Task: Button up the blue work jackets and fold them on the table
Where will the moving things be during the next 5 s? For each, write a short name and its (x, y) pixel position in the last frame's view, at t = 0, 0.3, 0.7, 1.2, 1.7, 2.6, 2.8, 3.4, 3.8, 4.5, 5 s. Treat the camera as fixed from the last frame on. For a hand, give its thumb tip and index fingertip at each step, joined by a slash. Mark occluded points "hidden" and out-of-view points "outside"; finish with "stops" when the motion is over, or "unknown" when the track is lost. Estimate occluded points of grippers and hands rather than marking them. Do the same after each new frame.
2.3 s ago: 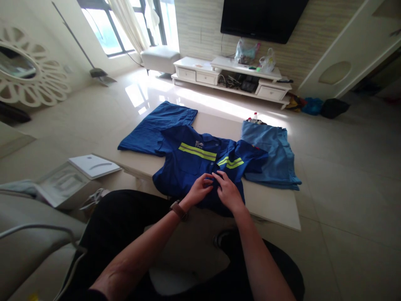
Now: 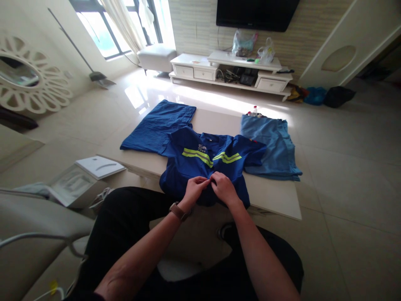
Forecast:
left hand: (212, 181)/(209, 181) (211, 179)/(207, 179) (209, 181)/(206, 179) (210, 183)/(208, 180) (212, 192)/(210, 190) (222, 182)/(220, 177) (220, 173)/(218, 180) (222, 171)/(220, 177) (217, 174)/(221, 173) (211, 179)/(214, 176) (211, 175)/(212, 174)
right hand: (213, 180)/(209, 182) (213, 181)/(210, 183) (210, 180)/(211, 182) (213, 176)/(212, 180) (220, 178)/(214, 166) (224, 175)/(221, 173) (229, 173)/(227, 169) (232, 170)/(230, 167) (224, 174)/(218, 169) (223, 175)/(218, 174) (223, 175)/(218, 174)

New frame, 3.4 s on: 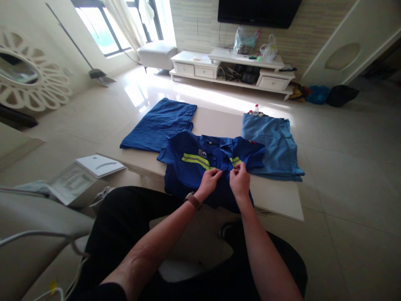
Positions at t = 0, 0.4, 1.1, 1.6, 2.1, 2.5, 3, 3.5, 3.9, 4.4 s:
left hand: (224, 171)/(222, 177) (218, 174)/(223, 174) (213, 179)/(215, 176) (212, 175)/(213, 174) (213, 175)/(217, 175) (213, 174)/(215, 174) (217, 173)/(215, 173) (218, 172)/(215, 174) (216, 172)/(215, 173) (215, 171)/(213, 172)
right hand: (234, 170)/(232, 168) (226, 174)/(219, 169) (225, 175)/(220, 174) (224, 175)/(219, 174) (220, 173)/(218, 171) (219, 173)/(218, 176) stops

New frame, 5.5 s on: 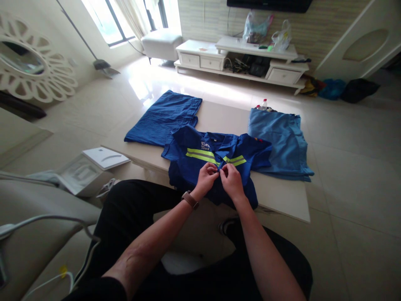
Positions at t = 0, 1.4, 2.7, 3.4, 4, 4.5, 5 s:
dark blue work jacket with yellow reflective stripes: (217, 166) (218, 176) (220, 179) stops
left hand: (220, 173)/(216, 170) (218, 195)/(218, 192) (221, 166)/(224, 166) stops
right hand: (222, 170)/(222, 173) (233, 172)/(227, 162) (229, 167)/(225, 166) stops

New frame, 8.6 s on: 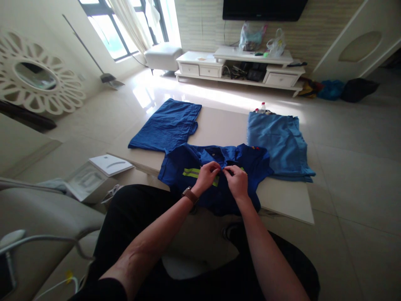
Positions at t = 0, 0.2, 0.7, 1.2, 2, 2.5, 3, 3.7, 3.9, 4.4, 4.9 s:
dark blue work jacket with yellow reflective stripes: (219, 183) (220, 183) (219, 183) (219, 183) (217, 181) (213, 180) (203, 183) (181, 219) (186, 230) stops
left hand: (219, 170)/(221, 169) (220, 170)/(222, 170) (226, 169)/(222, 170) (224, 167)/(217, 167) (199, 156)/(199, 155) (182, 153)/(185, 148) (149, 157)/(154, 146) (89, 165)/(103, 149) (84, 180)/(99, 163) (98, 182)/(114, 164) (87, 160)/(98, 161)
right hand: (224, 169)/(222, 170) (224, 169)/(222, 170) (226, 171)/(222, 170) (225, 170)/(223, 171) (231, 166)/(232, 167) (239, 154)/(240, 149) (291, 147)/(291, 155) (349, 218)/(345, 206) (387, 199)/(383, 189) (355, 225)/(353, 204) (374, 189)/(366, 188)

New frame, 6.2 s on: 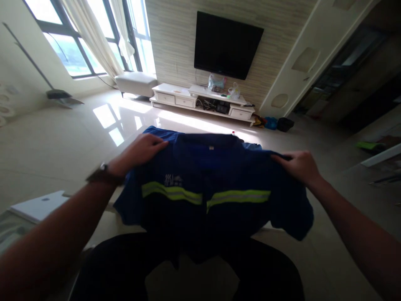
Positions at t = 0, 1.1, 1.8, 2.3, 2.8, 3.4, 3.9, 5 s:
dark blue work jacket with yellow reflective stripes: (208, 205) (198, 183) (196, 183) (197, 183) (196, 184) stops
left hand: (170, 142)/(161, 151) (171, 195)/(175, 185) (171, 194)/(175, 185) (156, 165)/(154, 163) unknown

